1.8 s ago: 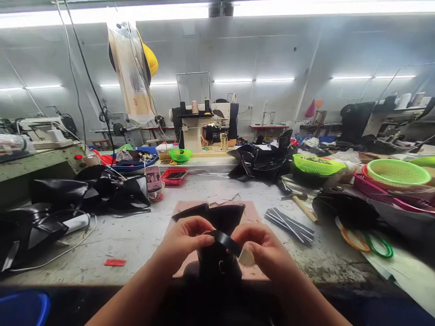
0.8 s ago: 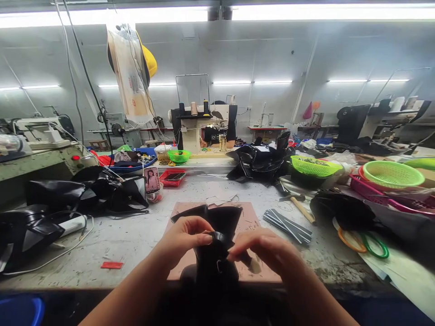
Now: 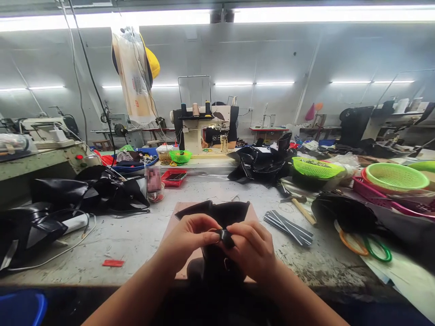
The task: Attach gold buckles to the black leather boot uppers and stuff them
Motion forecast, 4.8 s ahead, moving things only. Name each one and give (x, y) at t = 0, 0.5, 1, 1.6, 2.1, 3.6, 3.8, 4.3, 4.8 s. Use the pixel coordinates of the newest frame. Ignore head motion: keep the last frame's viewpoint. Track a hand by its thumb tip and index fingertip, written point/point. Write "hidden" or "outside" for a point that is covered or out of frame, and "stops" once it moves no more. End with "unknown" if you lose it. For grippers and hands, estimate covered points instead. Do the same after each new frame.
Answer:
black leather boot upper with strap and gold buckle: (219, 243) (218, 241) (220, 244) (222, 247) (220, 249) (222, 252) (222, 253) (219, 250) (220, 250)
left hand: (223, 235)/(220, 231) (224, 240)/(223, 234) (228, 247)/(228, 240) (229, 247)/(227, 242) (229, 249)/(228, 240) (227, 256)/(231, 252) (225, 258)/(231, 256) (224, 253)/(226, 247) (223, 248)/(220, 243)
right hand: (224, 241)/(225, 245) (232, 241)/(233, 251) (239, 265)/(233, 250) (238, 258)/(233, 266) (238, 254)/(232, 263) (229, 224)/(221, 223) (224, 220)/(217, 220) (230, 232)/(225, 221) (231, 235)/(225, 227)

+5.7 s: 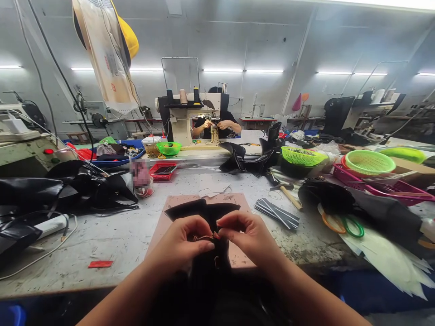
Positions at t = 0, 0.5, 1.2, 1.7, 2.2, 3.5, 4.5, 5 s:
black leather boot upper with strap and gold buckle: (209, 244) (206, 244) (208, 249) (206, 248) (206, 245) (206, 243) (216, 248) (221, 252)
left hand: (214, 243)/(210, 239) (211, 241)/(206, 237) (217, 247)/(213, 243) (214, 241)/(208, 237) (209, 243)/(205, 240) (213, 237)/(212, 233) (211, 250)/(199, 264) (216, 264)/(210, 273)
right hand: (219, 233)/(217, 226) (216, 252)/(211, 229) (222, 255)/(214, 243) (214, 259)/(212, 251) (213, 269)/(197, 273) (214, 246)/(222, 252) (221, 255)/(220, 255) (231, 259)/(223, 259)

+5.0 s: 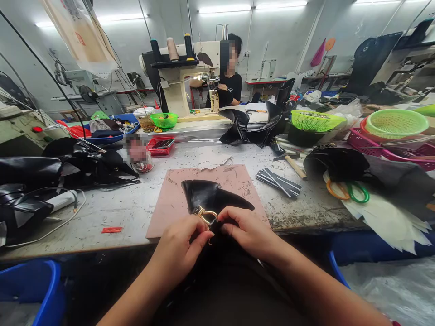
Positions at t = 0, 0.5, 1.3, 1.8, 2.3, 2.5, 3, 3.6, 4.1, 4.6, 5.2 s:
black leather boot upper with strap and gold buckle: (213, 221) (213, 218) (211, 222) (209, 223) (209, 224) (210, 224) (208, 224) (210, 221) (209, 219) (207, 220) (199, 217)
left hand: (208, 232)/(202, 240) (203, 229)/(211, 214) (208, 229)/(219, 217) (207, 230)/(211, 219) (202, 232)/(208, 223) (199, 233)/(207, 222) (197, 235)/(207, 223) (203, 232)/(214, 214) (200, 228)/(212, 207) (199, 233)/(215, 206) (204, 219)/(210, 198)
right hand: (223, 226)/(215, 227) (225, 225)/(219, 227) (223, 217)/(220, 218) (215, 226)/(214, 220) (215, 231)/(214, 220) (216, 229)/(211, 221) (219, 229)/(212, 224) (219, 227)/(213, 216) (215, 226)/(211, 212) (206, 224)/(209, 217) (213, 210)/(220, 209)

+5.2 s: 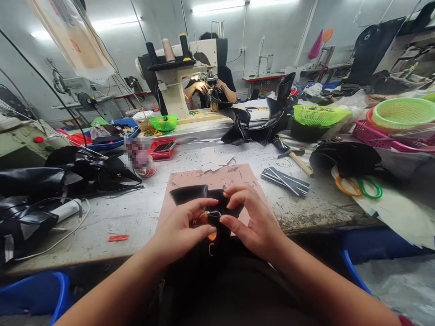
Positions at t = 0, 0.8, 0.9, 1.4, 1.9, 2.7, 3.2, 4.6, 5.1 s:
black leather boot upper with strap and gold buckle: (209, 225) (208, 230) (209, 230) (212, 230) (212, 231) (205, 219) (212, 224) (218, 222) (217, 221)
left hand: (215, 227)/(219, 203) (217, 231)/(219, 217) (217, 228)/(218, 219) (214, 240)/(217, 233) (207, 242)/(210, 240) (205, 199)/(201, 198) (210, 240)/(209, 225) (222, 232)/(218, 226) (215, 229)/(220, 227)
right hand: (225, 217)/(231, 215) (210, 248)/(233, 255) (208, 257)/(231, 259) (216, 243)/(219, 233) (218, 240)/(213, 239) (222, 203)/(217, 196) (212, 242)/(220, 243) (226, 239)/(228, 239) (241, 223)/(233, 222)

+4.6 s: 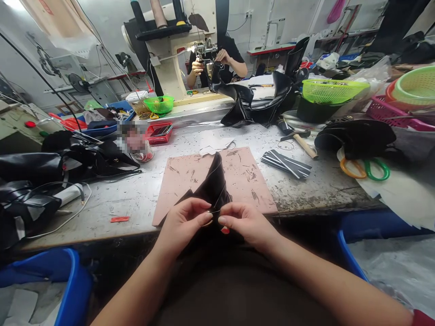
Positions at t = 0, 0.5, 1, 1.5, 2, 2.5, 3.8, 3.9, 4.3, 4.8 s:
left hand: (213, 215)/(211, 209) (206, 212)/(212, 210) (205, 208)/(207, 206) (197, 211)/(199, 195) (208, 203)/(217, 193) (214, 209)/(216, 198) (216, 216)/(220, 206) (218, 218)/(222, 207) (223, 212)/(224, 207) (221, 203)/(220, 209)
right hand: (217, 221)/(219, 221) (234, 205)/(226, 205) (246, 178)/(239, 175) (237, 196)/(228, 187) (232, 194)/(230, 192) (233, 199)/(231, 200) (227, 203)/(219, 203) (228, 203)/(220, 208) (231, 202)/(223, 208) (223, 212)/(229, 216)

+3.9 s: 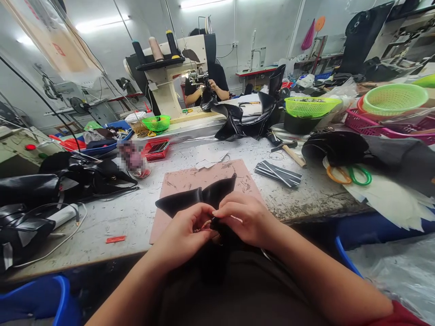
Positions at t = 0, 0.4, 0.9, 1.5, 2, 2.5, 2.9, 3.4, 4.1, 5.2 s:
black leather boot upper with strap and gold buckle: (208, 217) (209, 216) (210, 217) (210, 218) (208, 216) (208, 217) (208, 218) (208, 220) (206, 219) (202, 211)
left hand: (214, 231)/(218, 220) (218, 225)/(220, 220) (216, 216)/(216, 222) (215, 224)/(213, 230) (213, 221)/(210, 227) (212, 218)/(208, 225) (212, 222)/(210, 230) (214, 226)/(209, 237) (212, 224)/(208, 232) (201, 227)/(194, 234)
right hand: (223, 215)/(215, 221) (225, 215)/(218, 221) (218, 225)/(224, 228) (224, 222)/(229, 228) (220, 231)/(226, 222) (217, 237)/(226, 237) (218, 228)/(221, 222) (213, 237)/(214, 231) (218, 232)/(217, 237) (231, 205)/(227, 237)

